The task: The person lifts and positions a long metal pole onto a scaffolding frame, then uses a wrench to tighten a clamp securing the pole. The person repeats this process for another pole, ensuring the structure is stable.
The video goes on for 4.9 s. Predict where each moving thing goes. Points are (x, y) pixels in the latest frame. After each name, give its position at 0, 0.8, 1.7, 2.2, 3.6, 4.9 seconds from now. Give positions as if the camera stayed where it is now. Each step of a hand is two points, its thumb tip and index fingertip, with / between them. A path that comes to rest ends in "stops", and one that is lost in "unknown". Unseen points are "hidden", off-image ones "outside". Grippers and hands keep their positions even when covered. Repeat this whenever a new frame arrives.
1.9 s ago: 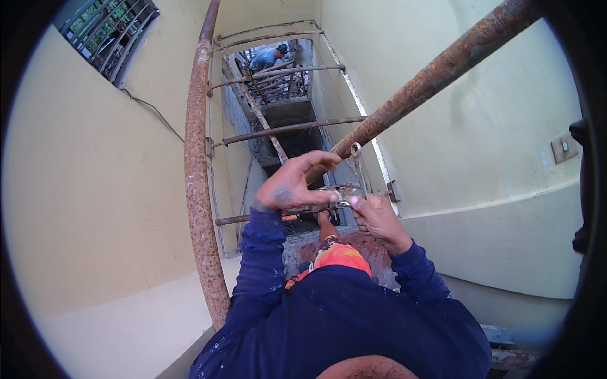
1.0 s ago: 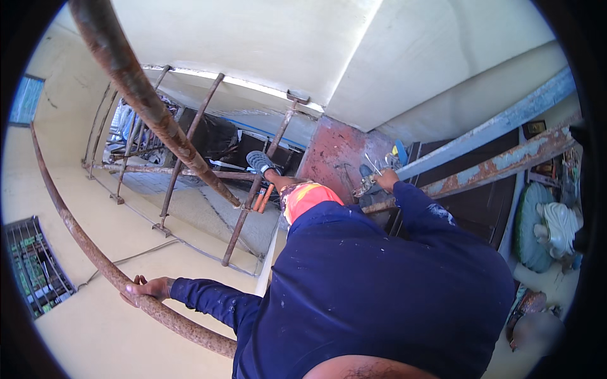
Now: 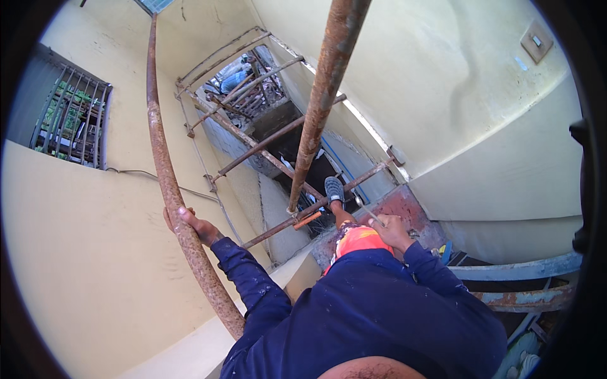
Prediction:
long rusty metal pole: (165, 175) (168, 180) (172, 203) (172, 204) (190, 226) (185, 215)
silver wrench: (368, 211) (171, 171) (175, 163) (175, 163) (346, 200) (302, 304)
left hand: (181, 208)/(168, 208) (187, 210)/(170, 212) (249, 353)/(257, 326) (242, 338)/(248, 326) (245, 331)/(253, 319) (239, 332)/(259, 326)
right hand: (373, 222)/(377, 225) (164, 198)/(181, 202) (167, 190)/(178, 194) (166, 187)/(181, 192) (354, 211)/(356, 209) (314, 263)/(312, 256)

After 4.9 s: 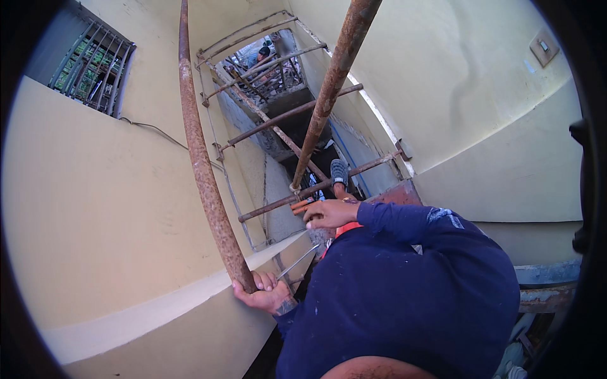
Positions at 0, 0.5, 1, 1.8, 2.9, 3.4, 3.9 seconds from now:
long rusty metal pole: (197, 152) (199, 157) (204, 166) (203, 165) (202, 161) stops
right hand: (314, 226)/(313, 221) (352, 192)/(353, 198) (303, 192)/(306, 192) (318, 197)/(321, 198) (311, 190)/(315, 193) (293, 173)/(295, 179) (287, 164)/(287, 169)

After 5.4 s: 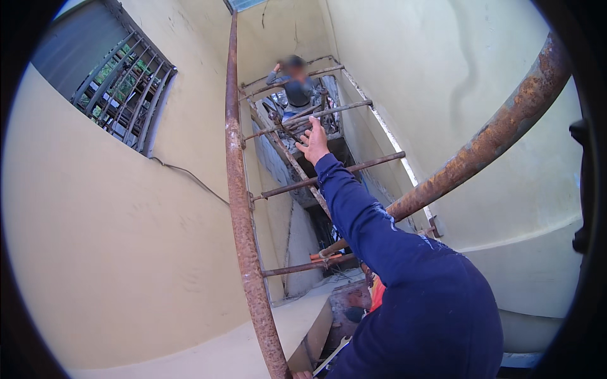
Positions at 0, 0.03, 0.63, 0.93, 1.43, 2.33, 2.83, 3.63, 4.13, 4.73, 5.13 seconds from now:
long rusty metal pole: hidden hidden hidden hidden (249, 274) (255, 313) (249, 306) (248, 295) (254, 276) (239, 218) (238, 208)
silver wrench: hidden hidden hidden hidden (334, 357) (332, 359) (333, 359) (331, 368) outside (173, 270) (237, 281)
rusty swivel scaffold clamp: hidden hidden outside outside (363, 315) (337, 340) (291, 259) (227, 253) (227, 246) (227, 243) (227, 238)
right hand: (312, 117)/(312, 123) (311, 114)/(312, 120) (310, 94)/(312, 102) (327, 47)/(307, 70) (360, 250)/(344, 252) (349, 280)/(351, 290) (305, 236)/(312, 234) (237, 234)/(236, 245) (240, 232)/(239, 243) (238, 245)/(239, 254) (246, 242)/(244, 250)

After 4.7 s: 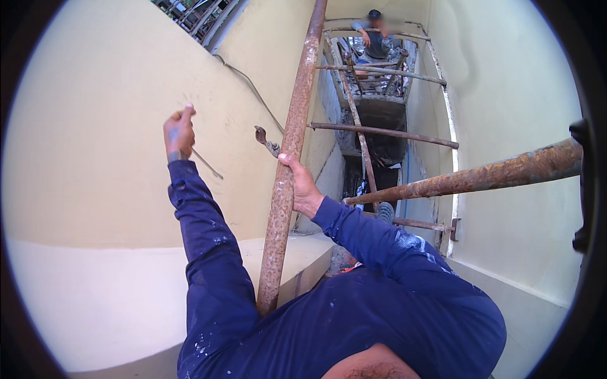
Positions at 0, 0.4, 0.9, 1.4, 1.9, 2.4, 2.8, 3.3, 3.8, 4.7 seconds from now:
long rusty metal pole: (295, 128) (297, 118) (294, 127) (294, 127) (294, 127) (294, 127) (294, 115) (292, 112) (292, 108) (290, 104)
silver wrench: (205, 163) (263, 193) (280, 185) hidden hidden hidden hidden (310, 200) (312, 200) (315, 192)
rusty swivel scaffold clamp: (273, 148) (274, 144) (273, 150) (287, 144) (310, 152) (301, 137) (290, 129) (281, 128) (284, 134) (283, 136)
left hand: (189, 103)/(194, 114) (262, 130)/(275, 153) (267, 139)/(279, 145) (290, 144)/(291, 146) (303, 146)/(306, 149) (276, 135)/(302, 138) (288, 134)/(307, 137) (285, 132)/(304, 129) (284, 127)/(307, 123) (285, 126)/(305, 120)
right hand: (281, 156)/(277, 166) (290, 156)/(283, 163) (308, 147)/(288, 157) (304, 165)/(308, 155) (316, 154)/(325, 153) (309, 123)/(314, 116) (291, 126)/(296, 117) (287, 131)/(283, 118) (287, 126)/(287, 118) (284, 124)/(292, 118)

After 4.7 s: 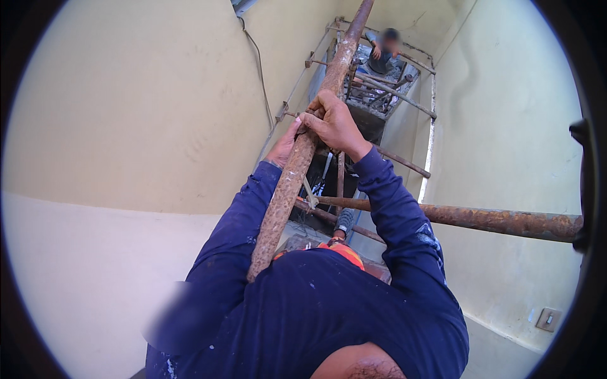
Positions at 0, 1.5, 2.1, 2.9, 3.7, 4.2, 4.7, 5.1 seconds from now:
rusty swivel scaffold clamp: (303, 128) (306, 127) (310, 126) (318, 131) (320, 130) (320, 125) (319, 133) (317, 133)
left hand: (297, 116)/(316, 116) (299, 117)/(318, 121) (299, 119)/(315, 125) (307, 115)/(309, 114) (314, 116)/(313, 116) (311, 118)/(312, 132) (306, 114)/(317, 131) (301, 114)/(314, 128)
right hand: (305, 116)/(314, 113) (305, 124)/(309, 110) (312, 127)/(317, 116) (329, 142)/(333, 133) (325, 136)/(331, 120) (317, 132)/(324, 124) (331, 146)/(331, 128) (333, 139)/(316, 129)

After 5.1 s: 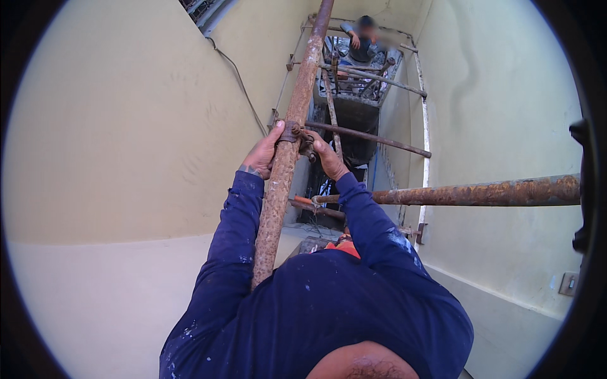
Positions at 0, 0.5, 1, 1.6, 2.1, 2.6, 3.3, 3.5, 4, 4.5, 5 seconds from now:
silver wrench: hidden (294, 203) hidden hidden hidden hidden hidden hidden hidden (300, 160) (300, 156)
rusty swivel scaffold clamp: (300, 136) (305, 139) (306, 138) (308, 137) (307, 134) (309, 134) (309, 127) (314, 126) (310, 128) (313, 130) (315, 127)
right hand: (317, 139)/(300, 132) (322, 141)/(313, 133) (333, 134)/(326, 124) (334, 127)/(327, 125) (339, 113)/(354, 97) (346, 112)/(353, 101) (346, 110)/(357, 100) (424, 159)/(447, 150) (320, 125)/(318, 143) (312, 160)/(319, 158) (555, 217)/(555, 179)

